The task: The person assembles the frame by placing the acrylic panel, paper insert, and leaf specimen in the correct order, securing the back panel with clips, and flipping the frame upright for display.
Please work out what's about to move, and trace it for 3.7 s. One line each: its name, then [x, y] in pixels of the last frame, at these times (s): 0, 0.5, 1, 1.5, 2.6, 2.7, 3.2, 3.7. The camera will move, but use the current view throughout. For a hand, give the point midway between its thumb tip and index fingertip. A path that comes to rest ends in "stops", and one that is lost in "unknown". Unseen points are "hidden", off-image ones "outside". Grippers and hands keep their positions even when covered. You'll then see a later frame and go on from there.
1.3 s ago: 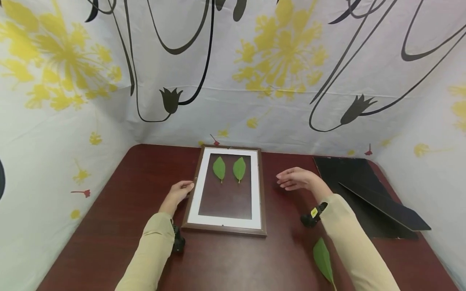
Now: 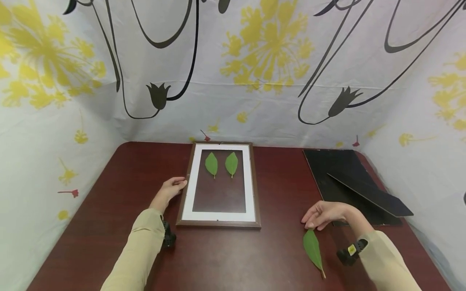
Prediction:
long green leaf: [313, 250] [313, 250] [302, 233] [283, 217] [240, 188] [236, 187] [226, 188] [226, 188]
right hand: [311, 223] [313, 231] [302, 216] [284, 200] [242, 172] [238, 171] [228, 172] [244, 159]

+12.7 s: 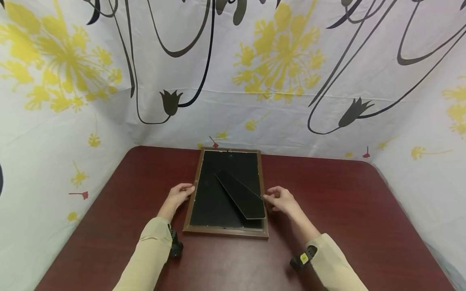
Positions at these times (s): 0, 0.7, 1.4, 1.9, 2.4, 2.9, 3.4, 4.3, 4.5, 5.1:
black back panel with stand: [229, 188] [229, 188] [234, 188] [251, 187] [251, 186] [251, 187] stops
wooden picture frame: [228, 189] [228, 189] [234, 190] [251, 189] stops
left hand: [197, 187] [197, 186] [203, 189] [220, 188] [221, 189] [221, 190] [221, 190] [222, 191] [222, 181] [225, 159]
right hand: [270, 195] [265, 197] [272, 194] [289, 194] stops

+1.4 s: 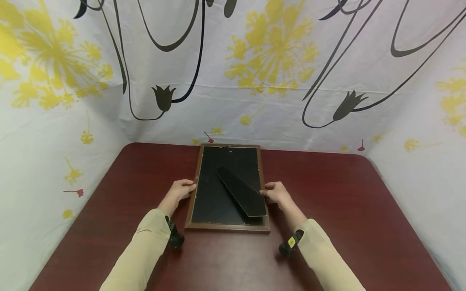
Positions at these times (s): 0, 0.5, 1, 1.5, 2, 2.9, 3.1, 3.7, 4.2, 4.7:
black back panel with stand: [229, 184] [246, 182] [246, 181] [246, 182] [246, 182] [246, 183] [246, 184] stops
wooden picture frame: [229, 185] [246, 184] [246, 183] [246, 184] [246, 184] [246, 185] stops
left hand: [198, 185] [215, 184] [216, 185] [216, 186] [216, 186] [217, 187] [217, 177] [221, 155] stops
right hand: [267, 189] [284, 188] stops

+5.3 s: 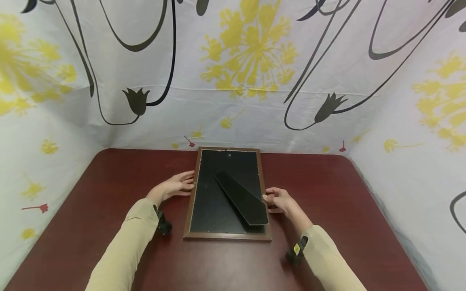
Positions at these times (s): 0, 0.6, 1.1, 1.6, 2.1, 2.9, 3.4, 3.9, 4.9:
left hand: [198, 178] [214, 158] [229, 154] [229, 156] [222, 155] [200, 178] stops
right hand: [268, 194] [269, 196] [268, 198] [268, 197] [269, 196] [264, 216] [237, 218] [243, 206] [271, 211]

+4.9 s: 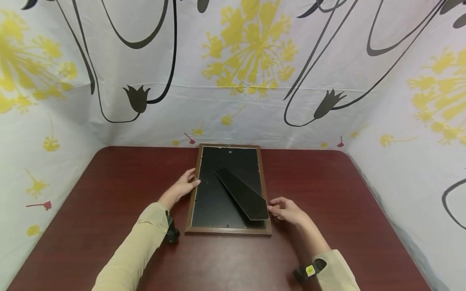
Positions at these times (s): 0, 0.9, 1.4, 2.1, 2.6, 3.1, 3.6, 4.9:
black back panel with stand: [229, 186] [230, 187] [229, 188] [228, 188] [229, 188] [229, 188] [229, 187] [232, 160]
wooden picture frame: [229, 187] [230, 187] [229, 188] [228, 190] [229, 190] [229, 190] [229, 188] [232, 160]
left hand: [201, 174] [201, 175] [201, 175] [201, 176] [201, 175] [201, 175] [200, 178] [197, 159]
right hand: [272, 207] [269, 198] [269, 185] [265, 163] [264, 161] [264, 164] [265, 175] [277, 149]

